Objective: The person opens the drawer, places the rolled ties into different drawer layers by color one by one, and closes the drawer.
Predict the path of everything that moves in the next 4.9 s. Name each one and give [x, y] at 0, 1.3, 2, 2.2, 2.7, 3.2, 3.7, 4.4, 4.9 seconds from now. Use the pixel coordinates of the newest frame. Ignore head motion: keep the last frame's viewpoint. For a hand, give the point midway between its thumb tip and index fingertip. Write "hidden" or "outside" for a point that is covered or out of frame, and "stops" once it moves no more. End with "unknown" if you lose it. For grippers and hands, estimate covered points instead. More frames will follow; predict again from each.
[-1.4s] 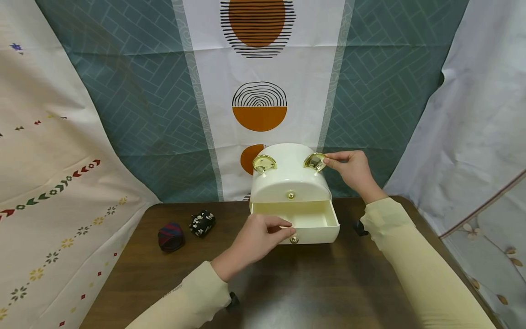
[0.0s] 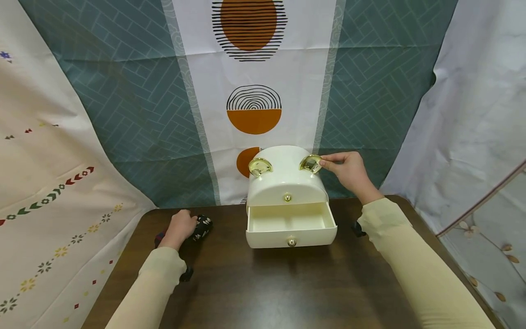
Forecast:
rolled black floral tie: [201, 228] [208, 232] [215, 202] [218, 191] [253, 194] [270, 208] [274, 214] [283, 217] [288, 218]
left hand: [190, 214] [205, 233] [214, 203] [215, 189] [254, 194] [269, 213] [267, 218] [281, 218] [284, 221]

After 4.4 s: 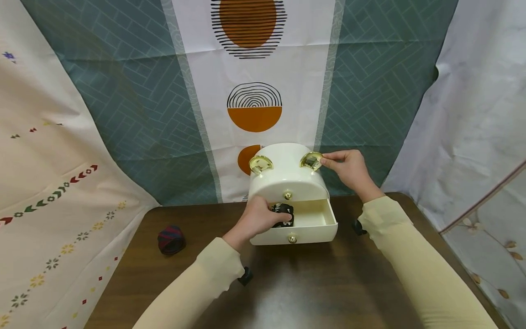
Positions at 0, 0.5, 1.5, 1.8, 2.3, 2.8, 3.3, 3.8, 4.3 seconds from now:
left hand: [281, 216] [285, 219] [282, 217] [278, 218] [275, 215] [275, 210] [277, 218] [286, 236] [292, 242]

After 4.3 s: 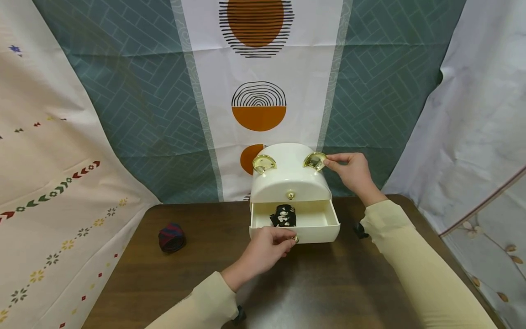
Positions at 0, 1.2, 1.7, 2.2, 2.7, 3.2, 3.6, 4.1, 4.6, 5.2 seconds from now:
cream rectangular drawer with gold knob: [300, 228] [300, 228] [300, 228] [300, 228] [299, 224] [300, 220] [299, 217] [299, 214] stops
left hand: [295, 241] [295, 239] [295, 238] [295, 238] [296, 234] [295, 230] [295, 228] [294, 225] [293, 223] [292, 220]

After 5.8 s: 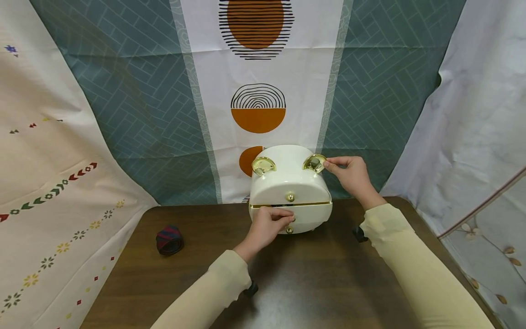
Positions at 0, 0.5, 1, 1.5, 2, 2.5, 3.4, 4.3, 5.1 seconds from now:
left hand: [291, 218] [290, 217] [291, 217] [291, 216] [290, 216] [290, 217] [288, 227] stops

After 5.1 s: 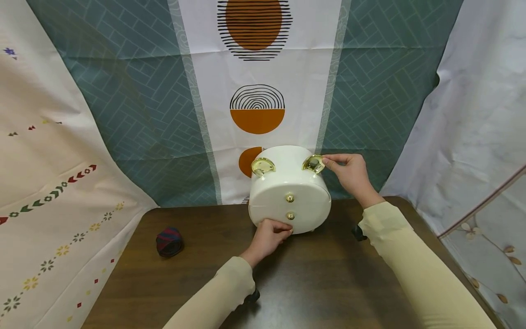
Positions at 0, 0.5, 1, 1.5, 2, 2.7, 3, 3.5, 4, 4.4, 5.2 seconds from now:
cream curved drawer with gold knob: [297, 227] [296, 226] [297, 227] [296, 229] [296, 232] [296, 237] [297, 239] [296, 242] stops
left hand: [290, 231] [290, 231] [290, 232] [291, 237] [291, 241] [292, 248] [292, 250] [291, 255] [294, 260] [293, 258] [203, 207]

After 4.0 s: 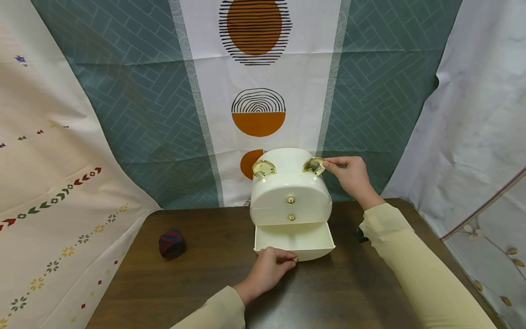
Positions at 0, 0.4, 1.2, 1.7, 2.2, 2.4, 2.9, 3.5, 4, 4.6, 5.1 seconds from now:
rolled red and navy striped tie: [172, 244] [172, 244] [172, 244] [172, 244] [172, 244] [177, 243] [183, 244] [204, 221] [244, 221] [279, 232] [286, 233]
left hand: [295, 261] [294, 259] [205, 208] [158, 223] [161, 234] [162, 236] [175, 242] [196, 217] [236, 218] [276, 229] [282, 233]

